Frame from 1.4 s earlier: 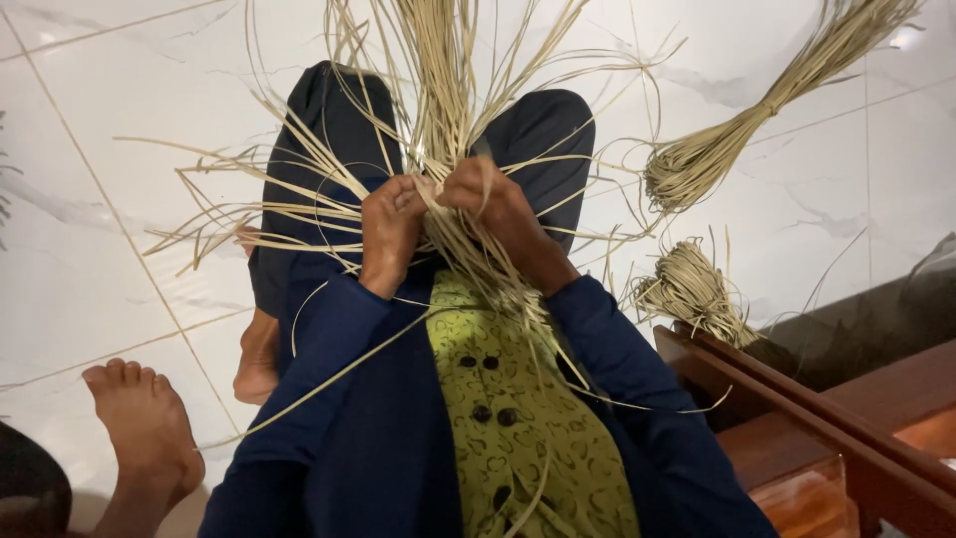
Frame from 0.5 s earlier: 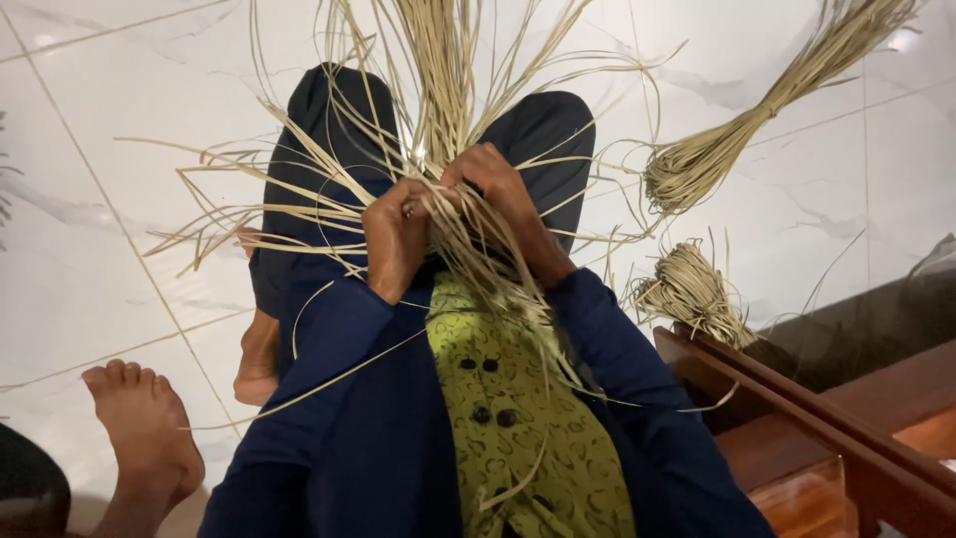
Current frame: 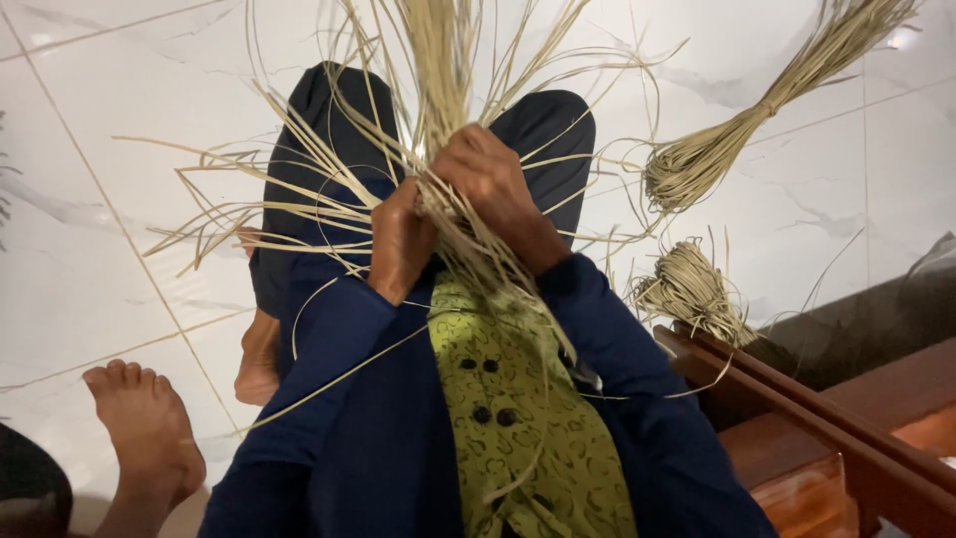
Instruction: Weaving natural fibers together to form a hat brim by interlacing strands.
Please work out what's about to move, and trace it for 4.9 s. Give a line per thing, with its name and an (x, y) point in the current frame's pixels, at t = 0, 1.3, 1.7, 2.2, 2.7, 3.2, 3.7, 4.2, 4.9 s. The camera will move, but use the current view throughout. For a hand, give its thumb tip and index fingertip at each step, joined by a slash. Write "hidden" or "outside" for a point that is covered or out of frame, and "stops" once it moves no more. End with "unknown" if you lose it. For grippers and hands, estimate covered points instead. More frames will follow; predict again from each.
partly woven straw hat with loose strands: (441, 202) (436, 201) (435, 201) (437, 205) (435, 199) (434, 196) (437, 199) (423, 192) (442, 192)
left hand: (435, 193)/(444, 190) (436, 207)/(445, 206) (442, 191)/(445, 186) (445, 203)/(437, 194) (450, 193)/(447, 184) (429, 190)/(430, 187) (436, 188)/(433, 182) (434, 183)/(424, 173) (259, 60)/(266, 85)
right hand: (417, 187)/(432, 182) (437, 197)/(445, 211) (441, 184)/(428, 189) (432, 206)/(430, 202) (438, 186)/(425, 172) (431, 190)/(422, 184) (440, 177)/(442, 173) (432, 214)/(417, 210) (557, 259)/(542, 251)

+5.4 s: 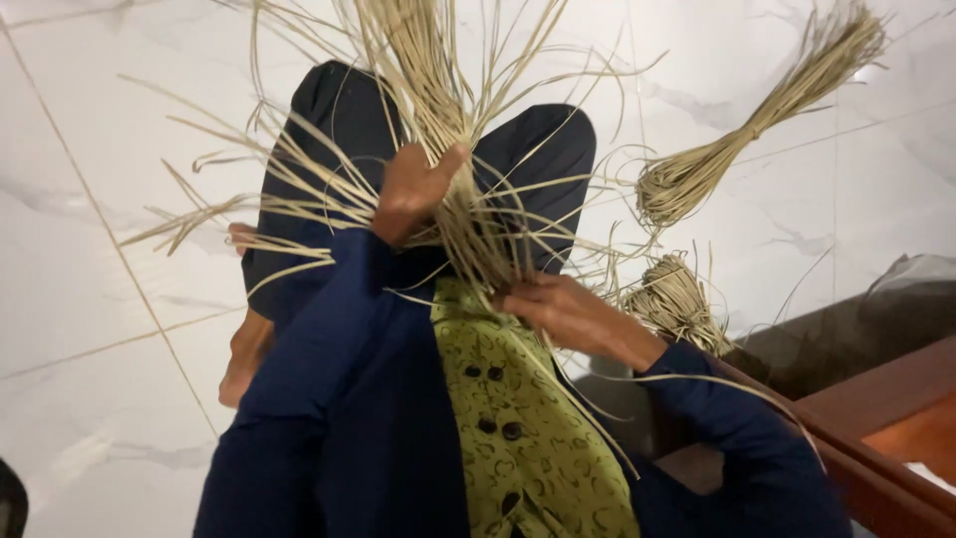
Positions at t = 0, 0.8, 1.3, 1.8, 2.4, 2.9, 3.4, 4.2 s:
partly woven straw hat with loose strands: (453, 182) (452, 162) (444, 168) (450, 167) (465, 176) (468, 177) (470, 182) (461, 183)
left hand: (464, 137)/(430, 166) (439, 139)/(447, 155) (454, 143)/(446, 146) (448, 160)/(447, 164) (483, 128)/(471, 157) (475, 145)/(467, 139) (480, 163)/(450, 151) (441, 170)/(439, 171)
right hand: (518, 310)/(496, 308) (515, 184)/(491, 148) (465, 146)/(445, 125) (449, 129)/(460, 128) (457, 196)/(495, 172) (443, 212)/(478, 199) (443, 205)/(479, 193) (453, 213)/(477, 201)

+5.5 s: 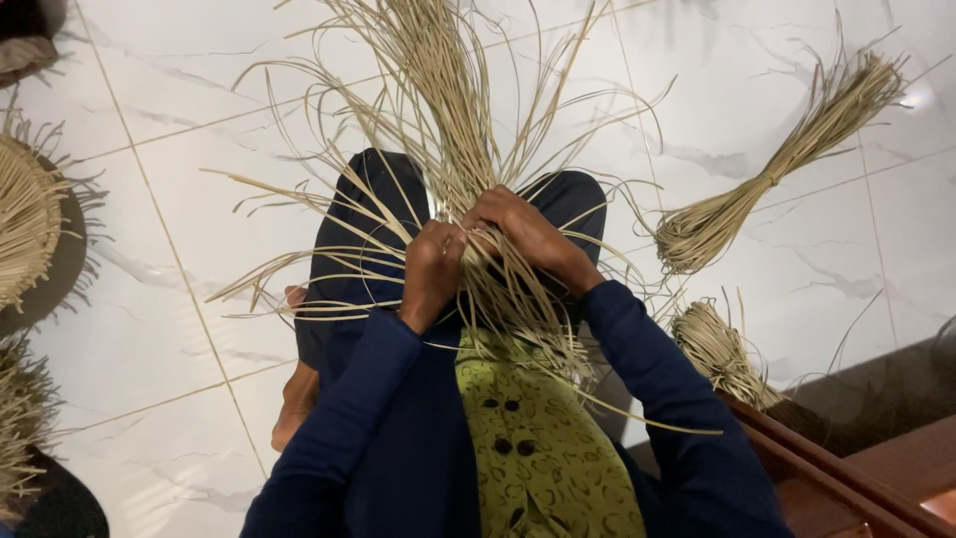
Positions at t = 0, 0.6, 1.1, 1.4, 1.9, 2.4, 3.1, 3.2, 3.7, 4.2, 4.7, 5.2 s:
left hand: (462, 235)/(463, 238) (457, 235)/(459, 230) (457, 237)/(460, 234) (451, 226)/(449, 234) (460, 222)/(447, 217) (467, 241)/(459, 231) (456, 237)/(457, 229) (454, 239)/(459, 229) (455, 233)/(461, 229) (462, 234)/(468, 241) (461, 235)/(468, 234) (460, 237)/(462, 234)
right hand: (465, 237)/(466, 235) (463, 239)/(467, 235) (466, 245)/(469, 242) (488, 253)/(465, 246) (477, 240)/(464, 230) (471, 234)/(468, 233) (475, 239)/(463, 228) (466, 234)/(460, 219) (467, 241)/(463, 218) (486, 208)/(465, 216) (463, 242)/(464, 239) (460, 240)/(465, 237)

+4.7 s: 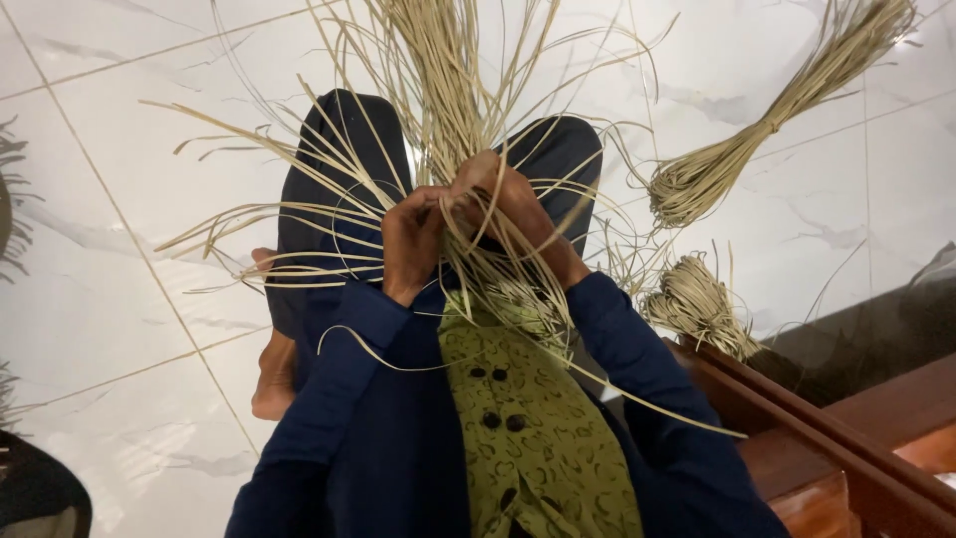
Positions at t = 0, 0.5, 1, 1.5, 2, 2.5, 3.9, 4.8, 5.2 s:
partly woven straw hat with loose strands: (459, 203) (457, 204) (448, 205) (446, 207) (445, 203) (439, 202) stops
left hand: (449, 197)/(456, 197) (447, 200)/(449, 196) (441, 203)/(448, 203) (442, 198)/(450, 203) (438, 197)/(444, 194) (436, 200)/(440, 191) (435, 201)/(441, 195) (434, 203)/(437, 202) (431, 174)/(424, 183)
right hand: (452, 206)/(453, 203) (448, 203)/(454, 200) (454, 209)/(454, 178) (457, 203)/(465, 189) (452, 216)/(458, 202) (442, 210)/(450, 205) (456, 201)/(445, 187) (441, 217)/(449, 207) (489, 285)/(478, 294)

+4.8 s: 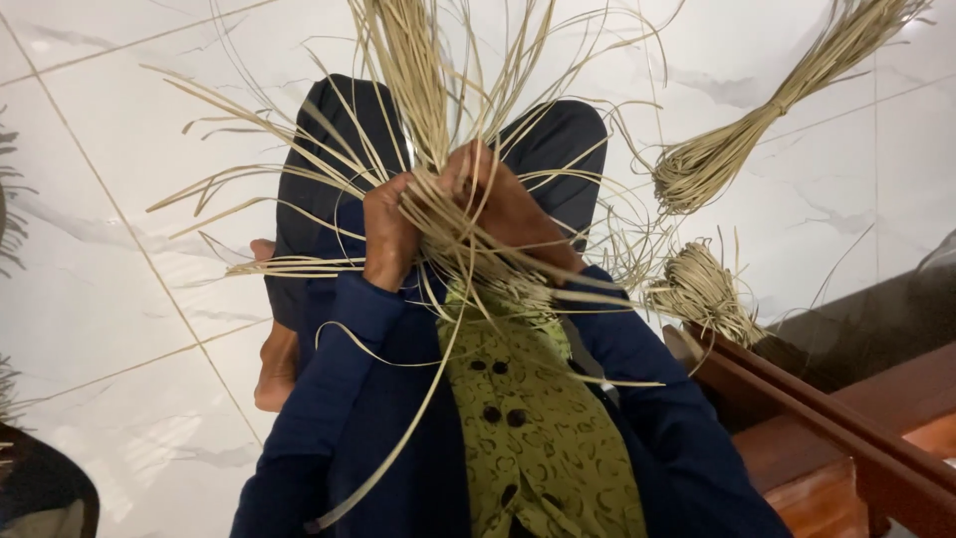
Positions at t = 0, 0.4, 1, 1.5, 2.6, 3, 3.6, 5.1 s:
partly woven straw hat with loose strands: (432, 196) (435, 200) (433, 180) (445, 174) (449, 168) (471, 170) stops
left hand: (432, 193)/(435, 192) (429, 163)/(422, 173) (372, 75)/(367, 89) (217, 24)/(256, 70) (422, 110)/(438, 120) (472, 125)/(469, 126) (497, 150)/(486, 136) (134, 109)/(105, 108)
right hand: (440, 208)/(447, 197) (488, 277)/(477, 286) (556, 294)/(515, 309) (660, 339)/(638, 328) (505, 202)/(471, 172) (562, 266)/(554, 204) (534, 165)/(514, 144) (500, 161)/(501, 143)

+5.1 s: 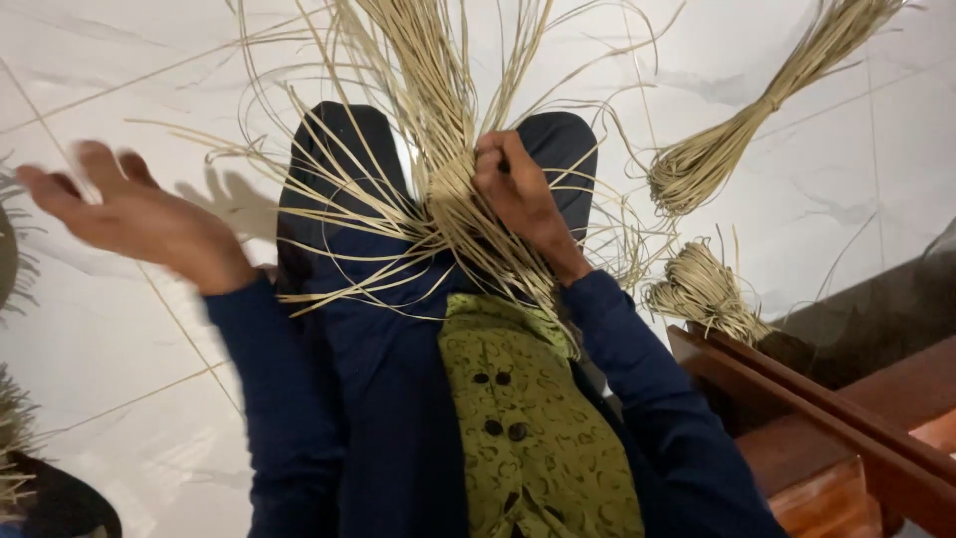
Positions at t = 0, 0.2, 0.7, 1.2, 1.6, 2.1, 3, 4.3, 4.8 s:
partly woven straw hat with loose strands: (453, 182) (444, 181) (454, 197) (435, 205) (438, 210) (436, 203) (423, 206) (432, 202) (432, 200)
left hand: (101, 148)/(72, 150) (395, 133)/(390, 105) (462, 155)/(445, 167) (420, 199)/(402, 203) (414, 201)/(411, 206) (410, 214)/(415, 220) (406, 198)/(413, 196) (414, 197)/(422, 187) (410, 201)/(423, 191)
right hand: (475, 167)/(474, 148) (449, 203)/(478, 175) (443, 214)/(465, 194) (434, 225)/(445, 166) (439, 228)/(463, 169) (465, 194)/(451, 171) (432, 224)/(413, 217) (425, 204)/(415, 192) (423, 200)/(412, 186)

